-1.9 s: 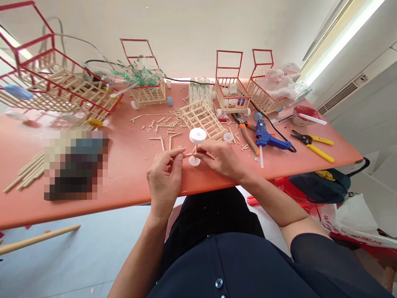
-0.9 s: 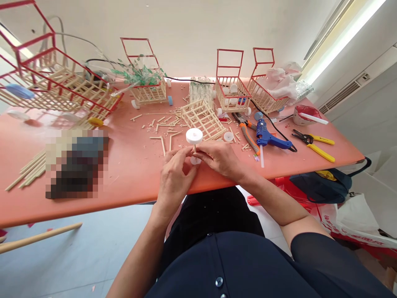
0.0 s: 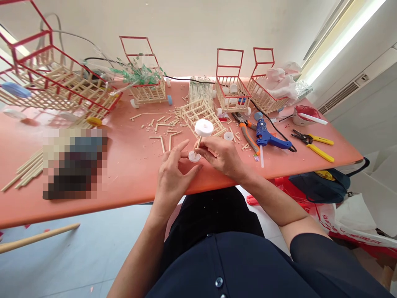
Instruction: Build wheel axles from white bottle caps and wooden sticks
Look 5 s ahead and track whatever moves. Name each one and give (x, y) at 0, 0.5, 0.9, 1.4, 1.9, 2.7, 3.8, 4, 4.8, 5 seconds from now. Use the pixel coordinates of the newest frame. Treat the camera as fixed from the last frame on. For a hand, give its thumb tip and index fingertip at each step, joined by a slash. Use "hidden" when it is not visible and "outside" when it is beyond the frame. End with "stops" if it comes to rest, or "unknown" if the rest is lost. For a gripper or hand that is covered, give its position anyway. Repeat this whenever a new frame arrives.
left hand: (199, 163)/(188, 141) (198, 159)/(190, 146) (197, 159)/(193, 151) (199, 162)/(193, 150) (197, 161)/(193, 150) (200, 163)/(192, 146) (196, 161)/(193, 151) (196, 161)/(194, 151) (197, 161)/(192, 150) (197, 161)/(191, 150)

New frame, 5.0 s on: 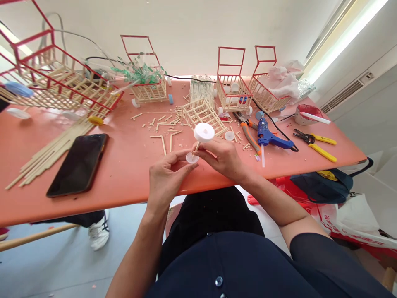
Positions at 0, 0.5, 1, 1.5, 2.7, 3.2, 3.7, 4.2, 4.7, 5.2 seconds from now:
wooden stick axle with two white bottle-cap wheels: (198, 146) (198, 146) (198, 146) (199, 146) (203, 109) (202, 116) (202, 116) (203, 115) (202, 116) (200, 118)
left hand: (197, 161)/(192, 150) (198, 161)/(191, 151) (198, 161)/(191, 151) (197, 160)/(191, 149) (196, 132)/(195, 118) (200, 137)/(194, 123) (199, 136)/(193, 123) (199, 136)/(193, 123) (199, 138)/(196, 121) (197, 140)/(192, 126)
right hand: (192, 152)/(194, 154) (192, 152)/(194, 155) (192, 153)/(194, 155) (193, 153)/(193, 154) (195, 117)/(194, 120) (195, 122)/(195, 127) (195, 123)/(195, 129) (196, 121)/(198, 128) (196, 122)/(196, 129) (196, 124)/(195, 129)

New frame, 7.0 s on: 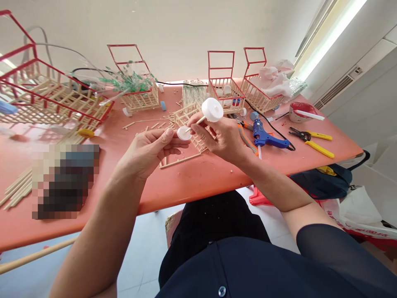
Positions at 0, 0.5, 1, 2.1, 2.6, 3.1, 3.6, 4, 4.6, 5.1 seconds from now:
wooden stick axle with two white bottle-cap wheels: (198, 122) (194, 126) (194, 127) (187, 142) (182, 145) (185, 150) (184, 150) (185, 152) (185, 153) (188, 150)
left hand: (180, 127)/(184, 138) (186, 132)/(186, 138) (183, 132)/(185, 138) (176, 125)/(174, 119) (174, 127)/(168, 114) (173, 128)/(170, 122) (175, 130)/(172, 121) (179, 129)/(175, 125) (179, 129)/(175, 124) (168, 123)/(172, 118)
right hand: (191, 126)/(189, 128) (187, 130)/(185, 133) (187, 131)/(185, 133) (181, 138)/(183, 138) (176, 145)/(182, 136) (172, 146)/(183, 148) (171, 146)/(183, 151) (172, 148)/(184, 152) (175, 147)/(184, 151) (173, 144)/(182, 146)

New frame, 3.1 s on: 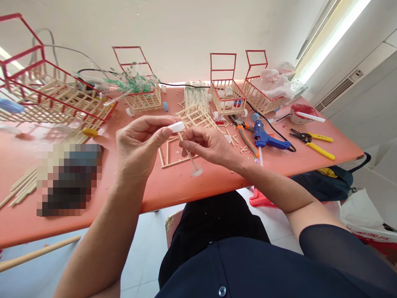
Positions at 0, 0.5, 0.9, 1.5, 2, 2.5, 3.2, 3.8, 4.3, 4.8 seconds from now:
wooden stick axle with two white bottle-cap wheels: (187, 150) (187, 150) (187, 152) (187, 153) (191, 150) (193, 148) (196, 148) (172, 134) (186, 150) (184, 160)
left hand: (176, 128)/(173, 122) (177, 130)/(175, 121) (182, 129)/(178, 125) (181, 129)/(177, 125) (171, 124)/(175, 119) (177, 126)/(177, 121) (183, 128)/(180, 131) (188, 138)/(175, 139) (188, 140)/(183, 142) (187, 139)/(183, 141)
right hand: (175, 146)/(185, 148) (174, 146)/(185, 151) (174, 148)/(186, 152) (178, 146)/(186, 151) (176, 144)/(184, 146) (175, 143)/(189, 145) (178, 142)/(189, 138) (182, 138)/(182, 133) (185, 142)/(178, 141) (192, 147)/(180, 149)

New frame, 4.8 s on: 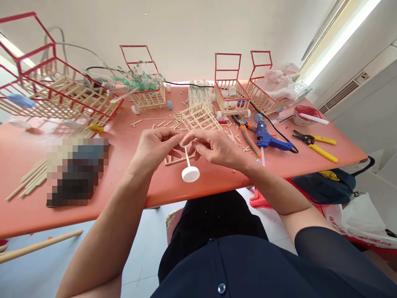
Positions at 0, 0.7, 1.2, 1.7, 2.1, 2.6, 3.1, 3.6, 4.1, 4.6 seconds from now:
wooden stick axle with two white bottle-cap wheels: (187, 158) (200, 129) (202, 129) (200, 131) (199, 131) (202, 127) (201, 129) (202, 127) (201, 128) (199, 126)
left hand: (190, 137)/(186, 140) (197, 141)/(192, 133) (197, 148)/(195, 138) (197, 149)/(197, 142) (199, 149)/(196, 142) (200, 149)/(193, 140) (201, 152)/(198, 142) (205, 151)/(199, 136) (204, 150)/(198, 138) (203, 148)/(197, 137)
right hand: (195, 145)/(184, 147) (189, 130)/(193, 139) (190, 129)/(197, 141) (190, 133)/(192, 140) (190, 132)/(191, 140) (193, 128)/(197, 139) (194, 131)/(195, 139) (194, 127)/(195, 138) (194, 129)/(194, 138) (190, 130)/(194, 137)

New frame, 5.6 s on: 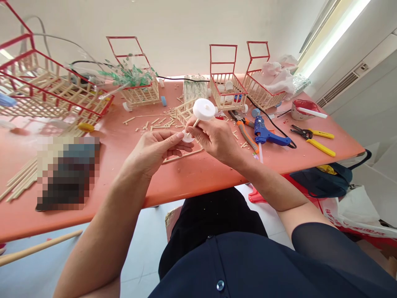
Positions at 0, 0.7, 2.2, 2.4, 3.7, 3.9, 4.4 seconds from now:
left hand: (190, 132)/(190, 139) (190, 133)/(190, 138) (198, 141)/(195, 137) (197, 140)/(195, 138) (199, 146)/(196, 137) stops

